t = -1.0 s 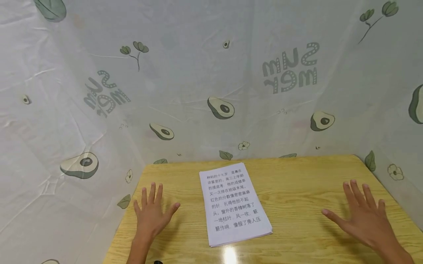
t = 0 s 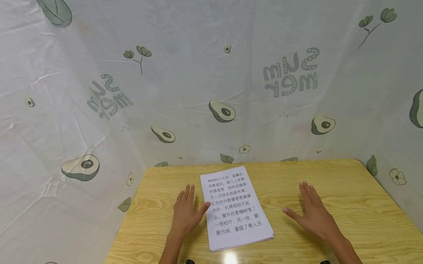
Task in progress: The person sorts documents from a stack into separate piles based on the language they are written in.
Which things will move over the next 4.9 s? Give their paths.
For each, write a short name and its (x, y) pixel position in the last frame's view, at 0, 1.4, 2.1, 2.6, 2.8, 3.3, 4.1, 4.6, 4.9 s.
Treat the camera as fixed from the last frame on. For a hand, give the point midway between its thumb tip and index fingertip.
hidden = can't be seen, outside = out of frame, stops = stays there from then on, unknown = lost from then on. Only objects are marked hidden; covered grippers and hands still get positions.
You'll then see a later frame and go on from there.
white sheet with Chinese text: (235, 206) (241, 206) (248, 206) (248, 207) (248, 206) (248, 206) (249, 206) (250, 205) (249, 202)
stack of printed papers: (235, 208) (241, 207) (248, 208) stops
left hand: (204, 194) (220, 196) (228, 194) stops
right hand: (297, 195) (267, 204) (277, 204) (276, 203) (275, 203) (275, 203) (276, 201) (278, 200) (278, 198)

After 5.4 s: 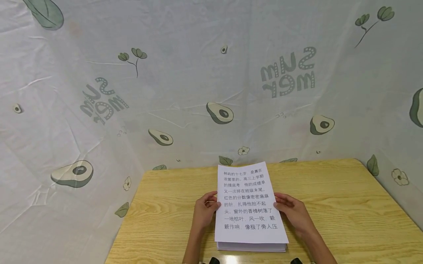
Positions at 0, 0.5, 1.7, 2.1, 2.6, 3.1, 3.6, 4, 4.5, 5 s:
white sheet with Chinese text: (247, 203) (235, 206) (203, 211) (195, 212) (191, 214) stops
left hand: (223, 198) (212, 201) (182, 205) (174, 207) (170, 208) (170, 209) (169, 209) (179, 207) (203, 202) (217, 199)
right hand: (278, 198) (265, 200) (232, 204) (223, 205) (219, 207) (219, 209) (221, 208) (229, 207) (244, 207) (265, 204)

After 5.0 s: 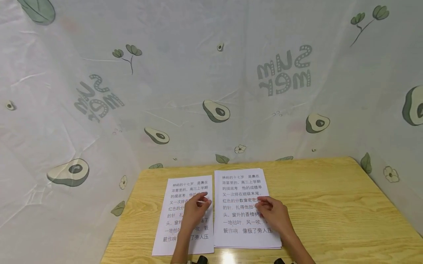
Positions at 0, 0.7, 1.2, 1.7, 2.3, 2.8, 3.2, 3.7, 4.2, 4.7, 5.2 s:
white sheet with Chinese text: (245, 207) (245, 207) (245, 207) (245, 207) (246, 206) (245, 204) (246, 202) (245, 201) (240, 202) (228, 207) (214, 211)
left hand: (214, 197) (219, 197) (221, 200) (223, 199) (224, 199) (222, 198) (221, 197) (220, 196) (217, 199) (206, 202) (194, 204)
right hand: (261, 202) (274, 201) (273, 202) (272, 202) (272, 201) (274, 198) (275, 197) (274, 197) (270, 198) (258, 200) (243, 203)

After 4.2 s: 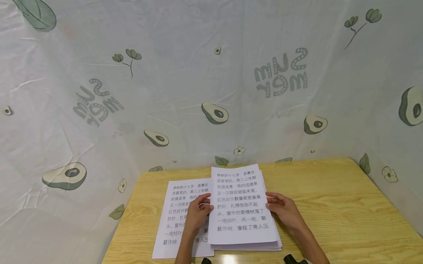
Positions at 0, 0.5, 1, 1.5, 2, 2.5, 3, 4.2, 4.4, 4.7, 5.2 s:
white sheet with Chinese text: (239, 204) (228, 209) (214, 214) (202, 216) (191, 217) (188, 217) stops
left hand: (216, 201) (206, 204) (194, 207) (182, 209) (170, 212) (166, 212) (166, 213) (176, 208) (184, 205) (196, 203) (208, 199)
right hand: (270, 199) (257, 201) (243, 205) (230, 207) (220, 209) (216, 210) (215, 211) (233, 208) (239, 206) (249, 204) (263, 202)

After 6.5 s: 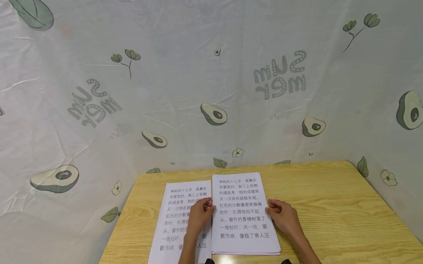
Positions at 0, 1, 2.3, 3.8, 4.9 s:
white sheet with Chinese text: (243, 212) (243, 211) (242, 206) (228, 209) (202, 215)
left hand: (218, 203) (219, 203) (218, 200) (204, 203) (179, 210)
right hand: (271, 205) (270, 205) (272, 200) (260, 203) (232, 207)

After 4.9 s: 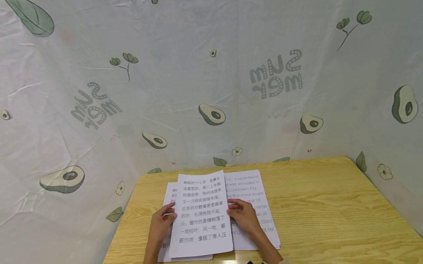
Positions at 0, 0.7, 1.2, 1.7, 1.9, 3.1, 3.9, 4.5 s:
white sheet with Chinese text: (202, 214) (191, 217) (187, 218) stops
left hand: (180, 209) (169, 213) (164, 213) (163, 213) (163, 213) (179, 208) (211, 200) (218, 200)
right hand: (231, 206) (219, 210) (215, 211) (213, 212) (213, 212) (227, 209) (258, 202) (272, 200)

